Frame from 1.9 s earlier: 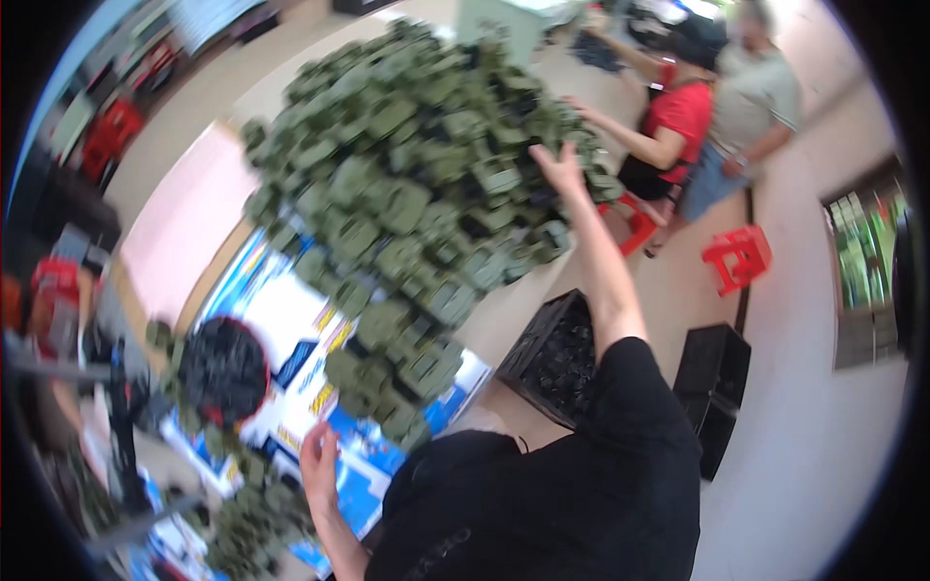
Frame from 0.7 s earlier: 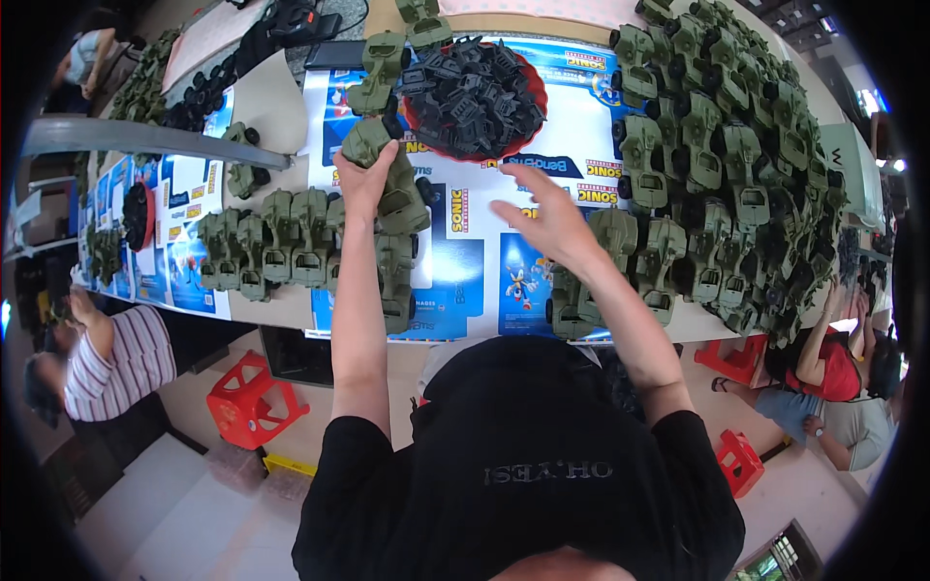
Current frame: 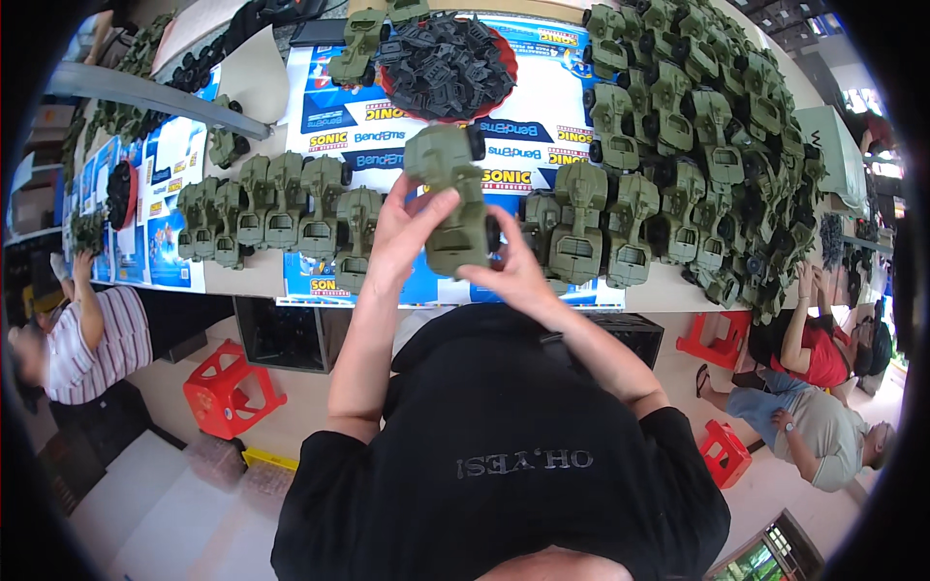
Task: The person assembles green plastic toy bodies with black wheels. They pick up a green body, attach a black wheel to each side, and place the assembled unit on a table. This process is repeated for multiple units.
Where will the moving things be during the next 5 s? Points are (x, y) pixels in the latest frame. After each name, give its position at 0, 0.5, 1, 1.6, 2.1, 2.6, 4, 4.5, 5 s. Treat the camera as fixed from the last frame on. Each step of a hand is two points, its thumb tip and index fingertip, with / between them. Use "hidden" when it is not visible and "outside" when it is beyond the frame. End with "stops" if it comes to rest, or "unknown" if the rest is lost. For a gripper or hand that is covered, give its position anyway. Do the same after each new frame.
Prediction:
green toy jeep: (452, 198) (385, 249) (422, 262) (472, 275) (476, 296) (471, 307) (485, 351) (474, 368) (462, 338)
black plastic grille piece: hidden (503, 86) (511, 101) (526, 235) (542, 256) (539, 246) (546, 346) (524, 375) (534, 302)
left hand: (455, 198)/(424, 160) (394, 235)/(390, 228) (446, 266)/(433, 219) (501, 317)/(478, 239) (507, 333)/(481, 253) (511, 333)/(473, 270) (484, 386)/(486, 302) (452, 368)/(478, 320) (490, 373)/(471, 294)
right hand: (460, 273)/(484, 209) (502, 88)/(512, 83) (521, 95)/(523, 83) (549, 264)/(550, 248) (569, 193)/(523, 230) (560, 196)/(514, 223) (551, 299)/(490, 293) (528, 347)/(482, 322) (522, 243)/(467, 272)

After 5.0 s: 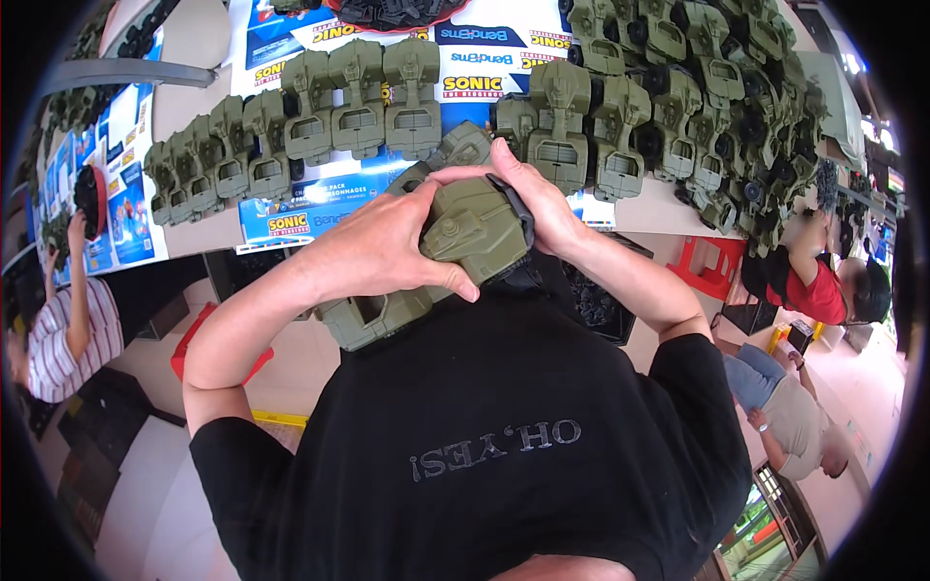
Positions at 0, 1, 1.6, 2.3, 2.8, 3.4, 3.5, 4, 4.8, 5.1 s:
green toy jeep: (436, 254) (430, 238) (443, 236) (442, 246) (441, 244) (447, 244) (446, 241) (438, 244) (458, 252) (468, 244)
black plastic grille piece: (519, 208) (515, 157) (525, 145) (525, 152) (518, 152) (531, 153) (530, 150) (521, 160) (547, 199) (546, 186)
left hand: (471, 293)/(444, 205) (458, 235)/(466, 191) (476, 245)/(472, 187) (490, 233)/(478, 195) (487, 240)/(476, 188) (505, 263)/(460, 191) (506, 257)/(461, 192) (492, 258)/(460, 191) (501, 289)/(469, 211) (491, 280)/(457, 188)
right hand: (499, 139)/(438, 180) (539, 144)/(482, 115) (575, 140)/(497, 124) (564, 148)/(495, 126) (558, 165)/(494, 128) (575, 159)/(501, 124) (573, 154)/(499, 122) (552, 177)/(492, 130) (537, 129)/(504, 165) (535, 102)/(463, 168)

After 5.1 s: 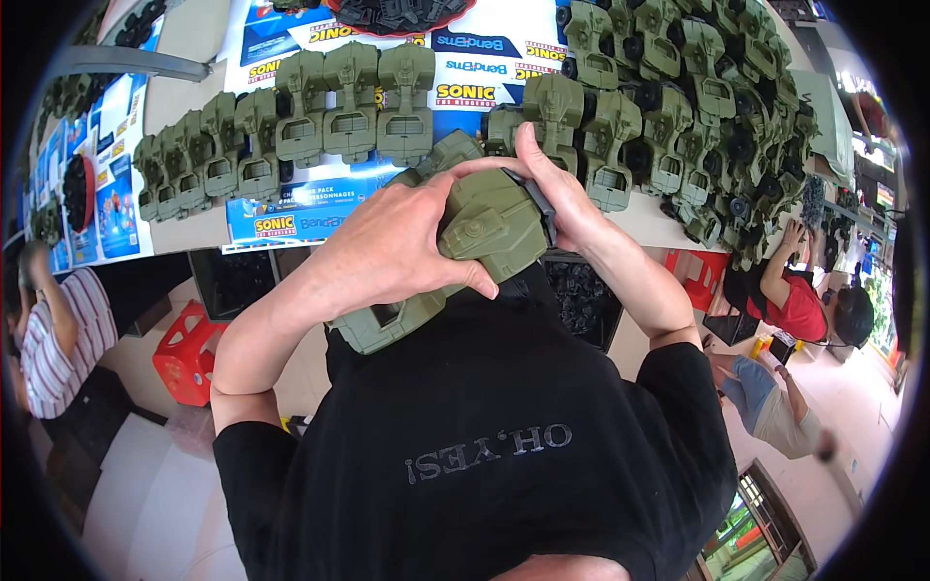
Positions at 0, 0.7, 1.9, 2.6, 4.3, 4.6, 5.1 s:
green toy jeep: (458, 254) (460, 296) (426, 129) (787, 275) hidden hidden hidden
black plastic grille piece: (538, 199) (524, 295) hidden hidden hidden hidden hidden
left hand: (480, 290)/(449, 198) (440, 306)/(467, 233) (457, 115)/(408, 58) (573, 137)/(566, 100) (618, 187)/(629, 109) (621, 200)/(633, 117) (498, 110)/(471, 90)
right hand: (532, 115)/(456, 177) (521, 242)/(464, 233) (503, 195)/(554, 126) (768, 276)/(782, 294) (741, 240)/(728, 230) (718, 245)/(707, 246) (725, 244)/(718, 255)

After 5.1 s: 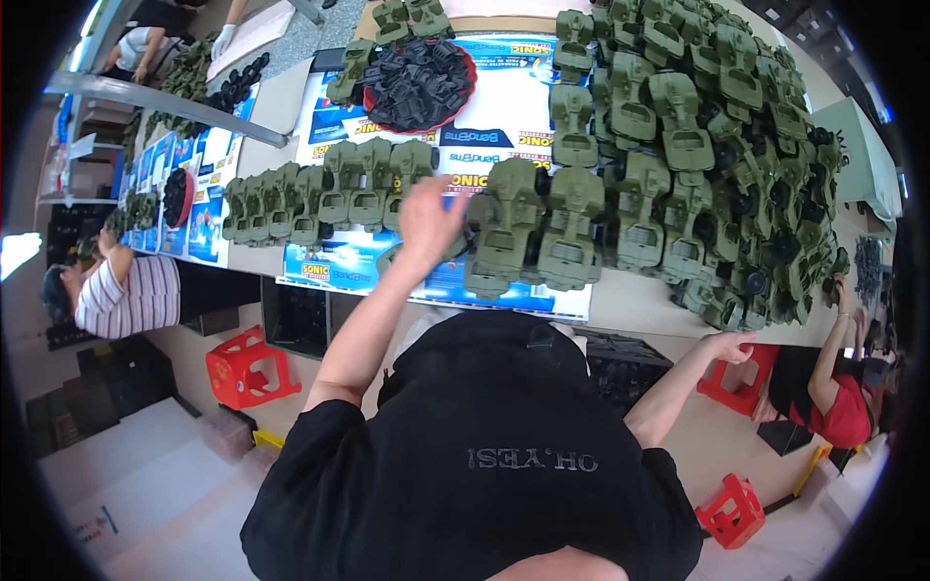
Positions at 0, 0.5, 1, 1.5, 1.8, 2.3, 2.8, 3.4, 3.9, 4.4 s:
green toy jeep: (411, 171) (418, 177) (362, 196) (354, 228) (354, 228) (374, 244) (358, 267) (359, 272) (353, 269) (383, 295)
black plastic grille piece: hidden hidden hidden (481, 79) (488, 78) (449, 217) (417, 236) (451, 212) (433, 239) (445, 299)
left hand: (469, 194)/(449, 178) (435, 180)/(405, 161) (396, 215)/(376, 166) (372, 232)/(384, 212) (377, 232)/(381, 207) (403, 271)/(417, 209) (383, 290)/(409, 235) (384, 260)/(414, 239) (390, 297)/(411, 233) (400, 320)/(409, 245)
right hand: (753, 331)/(748, 345) (503, 211)/(509, 196) (391, 191)/(411, 157) (475, 87)/(479, 72) (491, 67)/(486, 68) (447, 177)/(438, 192) (417, 232)/(423, 220) (456, 206)/(462, 239) (437, 223)/(427, 216) (427, 218)/(410, 245)

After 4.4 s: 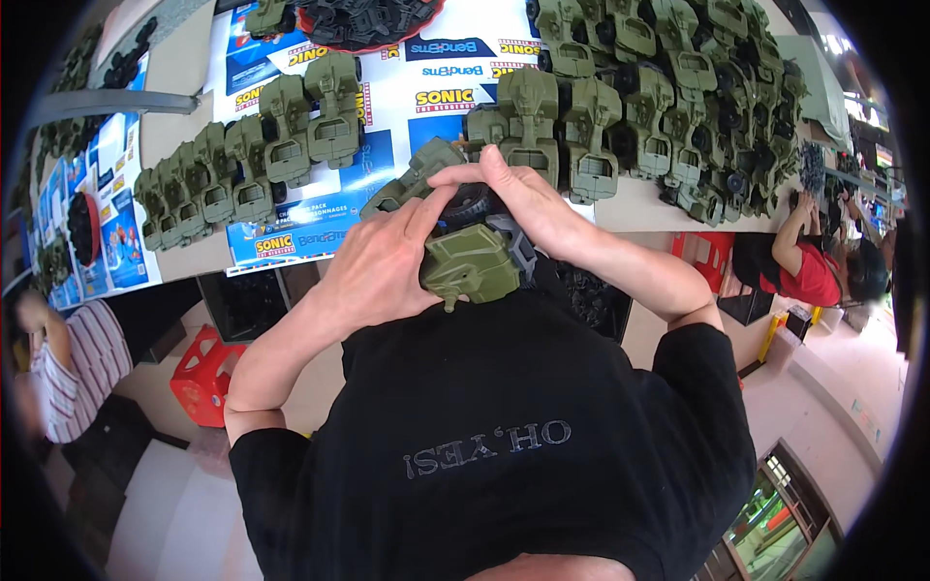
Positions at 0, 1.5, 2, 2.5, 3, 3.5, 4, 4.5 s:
green toy jeep: (462, 261) (699, 44) (775, 236) hidden hidden hidden hidden hidden
green toy jeep: (414, 177) (414, 177) (414, 177) (423, 183) (420, 181) (400, 193) (302, 210) (319, 196)
black plastic grille piece: hidden hidden hidden hidden hidden hidden (414, 17) (432, 4)
left hand: (447, 281)/(448, 185) (416, 176)/(393, 135) (407, 235)/(380, 157) (407, 238)/(372, 182) (415, 209)/(382, 181) (423, 224)/(412, 175) (343, 222)/(329, 208) (359, 199)/(350, 187)
right hand: (484, 148)/(436, 184) (663, 96)/(716, 83) (759, 239)/(771, 244) (751, 205)/(753, 200) (762, 246)/(769, 243) (473, 111)/(464, 95) (408, 24)/(428, 13) (444, 4)/outside

